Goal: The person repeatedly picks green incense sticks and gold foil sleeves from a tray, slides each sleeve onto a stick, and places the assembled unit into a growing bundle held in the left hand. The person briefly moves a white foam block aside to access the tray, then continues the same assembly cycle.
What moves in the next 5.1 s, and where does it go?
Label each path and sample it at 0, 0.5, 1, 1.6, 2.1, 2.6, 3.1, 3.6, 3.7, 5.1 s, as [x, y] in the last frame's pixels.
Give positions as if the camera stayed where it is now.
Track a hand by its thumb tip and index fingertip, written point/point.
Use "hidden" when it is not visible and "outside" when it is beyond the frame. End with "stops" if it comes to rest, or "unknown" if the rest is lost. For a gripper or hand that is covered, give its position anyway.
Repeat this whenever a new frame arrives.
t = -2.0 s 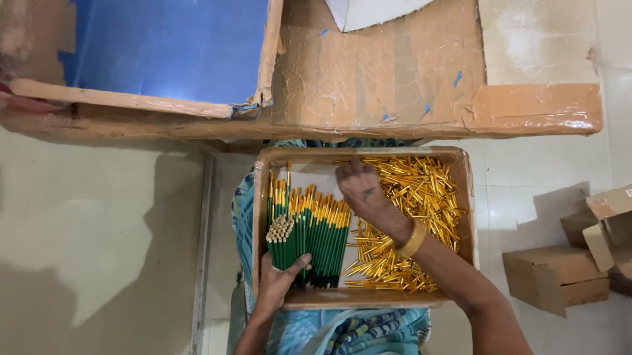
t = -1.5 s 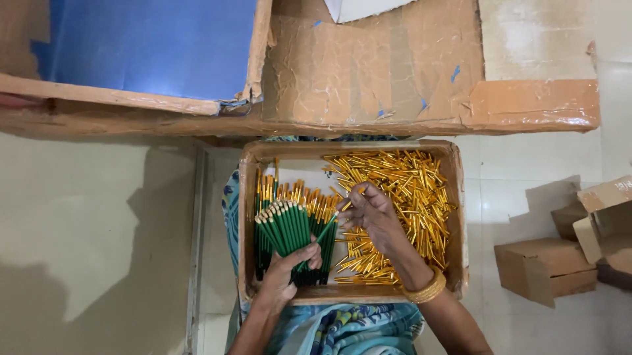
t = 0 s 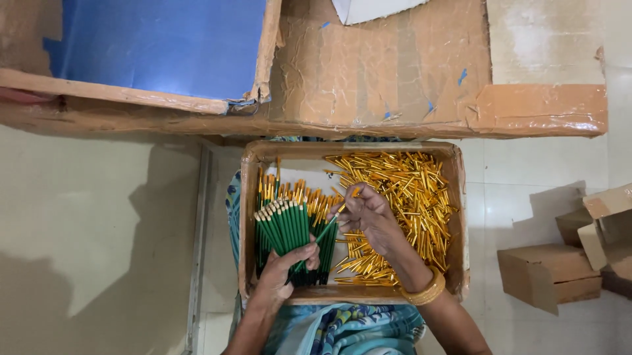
bundle of green sticks: [286, 229] [293, 236] [275, 240] [289, 230] [276, 250] [268, 230] [287, 231] [278, 245] [279, 243] [281, 236]
gold sleeve: hidden hidden hidden hidden hidden [343, 185] [344, 209] hidden hidden hidden
left hand: [310, 247]/[310, 240] [318, 246]/[313, 239] [301, 253]/[297, 245] [315, 248]/[315, 241] [296, 262]/[291, 256] [294, 247]/[293, 238] [314, 249]/[312, 241] [302, 255]/[298, 253] [302, 254]/[298, 248] [307, 251]/[303, 236]
right hand: [352, 199]/[348, 197] [344, 208]/[345, 210] [336, 184]/[331, 178] [351, 200]/[351, 203] [342, 179]/[340, 166] [338, 189]/[337, 187] [343, 207]/[341, 210] [345, 185]/[340, 172] [345, 184]/[339, 173] [341, 200]/[340, 194]

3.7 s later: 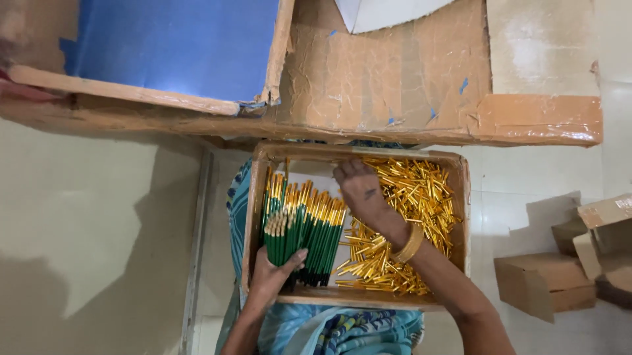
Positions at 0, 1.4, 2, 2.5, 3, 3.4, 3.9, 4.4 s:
bundle of green sticks: [281, 240] [283, 233] [294, 232] [281, 245] [285, 228] [288, 228] [285, 243] [274, 232]
left hand: [304, 251]/[300, 246] [309, 248]/[305, 233] [320, 249]/[319, 242] [302, 256]/[297, 251] [310, 245]/[310, 240] [313, 247]/[312, 242] [303, 248]/[293, 236] [297, 247]/[296, 235]
right hand: [348, 184]/[342, 173] [343, 200]/[343, 193] [348, 212]/[346, 216] [339, 179]/[339, 171] [349, 196]/[346, 200] [350, 204]/[348, 207] [327, 195]/[335, 197] [337, 188]/[340, 186]

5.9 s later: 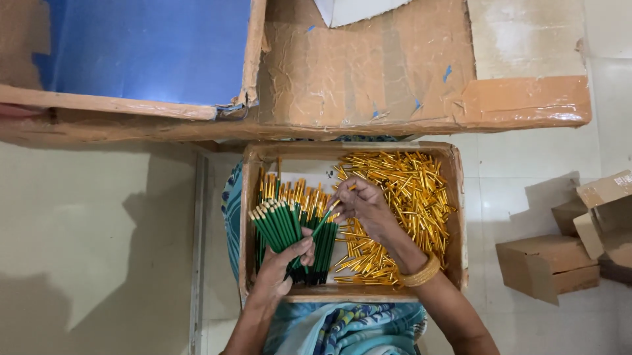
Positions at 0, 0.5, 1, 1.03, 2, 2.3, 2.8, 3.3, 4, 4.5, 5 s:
bundle of green sticks: [279, 228] [294, 245] [273, 248] [272, 248] [280, 235] [285, 248] [273, 231] [283, 243] [270, 240] [280, 236] [305, 259]
gold sleeve: hidden hidden hidden hidden hidden hidden [331, 193] [333, 212] hidden hidden hidden
gold sleeve: hidden hidden hidden hidden hidden hidden hidden hidden [340, 178] [340, 207] [339, 218]
left hand: [306, 243]/[308, 234] [313, 248]/[308, 237] [293, 258]/[288, 250] [292, 258]/[288, 249] [309, 246]/[308, 239] [300, 254]/[287, 238] [297, 244]/[297, 237] [307, 248]/[305, 241] [295, 250]/[294, 237] [307, 249]/[309, 242] [316, 257]/[309, 248]
right hand: [344, 190]/[339, 192] [337, 207]/[336, 212] [332, 175]/[331, 163] [333, 173]/[331, 163] [332, 209]/[330, 214] [318, 190]/[324, 188] [327, 191]/[325, 192] [331, 210]/[328, 217] [337, 182]/[338, 179] [343, 201]/[338, 207] [337, 217]/[335, 223]

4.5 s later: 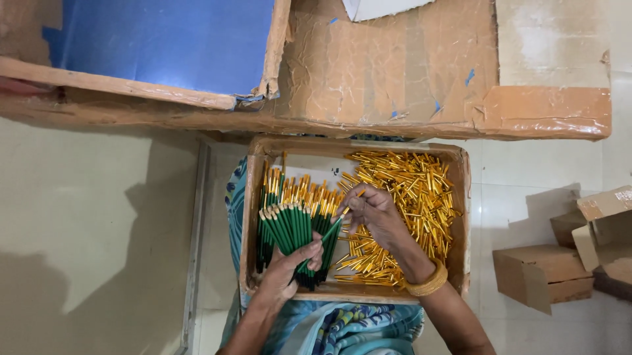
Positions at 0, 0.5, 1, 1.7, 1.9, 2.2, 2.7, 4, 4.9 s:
bundle of green sticks: [288, 230] [313, 254] [283, 240] [294, 225] [299, 231] [301, 243] [287, 228] [285, 242] [311, 244]
left hand: [315, 245]/[317, 238] [323, 253]/[316, 244] [302, 250]/[299, 245] [320, 241]/[320, 233] [325, 244]/[323, 234] [308, 254]/[301, 234] [309, 244]/[309, 240] [306, 250]/[302, 244] [325, 246]/[320, 239]
right hand: [355, 198]/[350, 204] [347, 214]/[344, 220] [350, 184]/[355, 178] [360, 194]/[355, 197] [352, 202]/[352, 208] [370, 188]/[356, 196] [364, 173]/[363, 166] [351, 175]/[349, 164] [348, 204]/[347, 210]

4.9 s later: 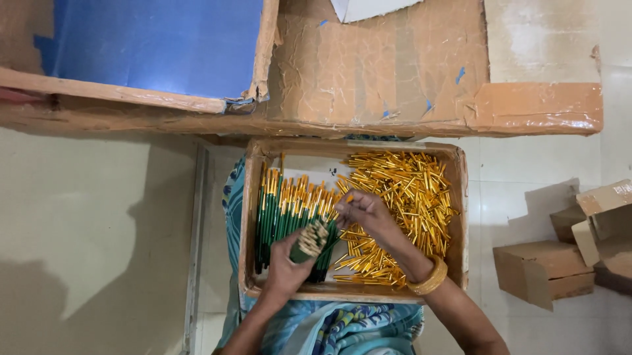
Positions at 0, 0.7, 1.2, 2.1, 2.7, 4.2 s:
bundle of green sticks: [307, 244] [273, 237] [288, 227] [309, 250] [277, 239] [275, 239]
left hand: [321, 245]/[316, 239] [297, 249]/[296, 246] [312, 241]/[315, 233] [308, 255]/[308, 235] [295, 246]/[293, 245] [294, 247]/[294, 244]
right hand: [343, 203]/[341, 209] [350, 170]/[349, 162] [353, 197]/[352, 196] [326, 220]/[324, 228] [353, 170]/[350, 160] [351, 167]/[350, 157]

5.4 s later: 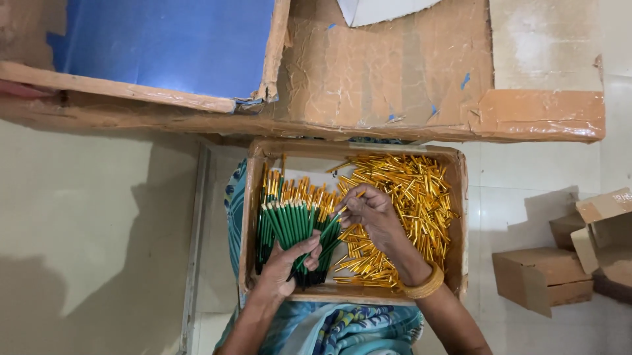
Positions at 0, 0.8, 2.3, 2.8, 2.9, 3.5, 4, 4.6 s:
bundle of green sticks: [290, 226] [273, 237] [276, 241] [267, 235] [266, 233] [285, 228] [294, 249] [279, 231]
left hand: [314, 241]/[316, 234] [295, 247]/[288, 233] [291, 250]/[292, 244] [286, 247]/[281, 243] [289, 242]/[287, 239] [311, 242]/[313, 233] [297, 258]/[295, 240] [301, 244]/[304, 234]
right hand: [353, 199]/[348, 199] [347, 179]/[340, 168] [355, 178]/[347, 173] [348, 171]/[346, 165] [347, 171]/[349, 165] [354, 194]/[351, 200] [345, 200]/[343, 198] [349, 189]/[347, 186]

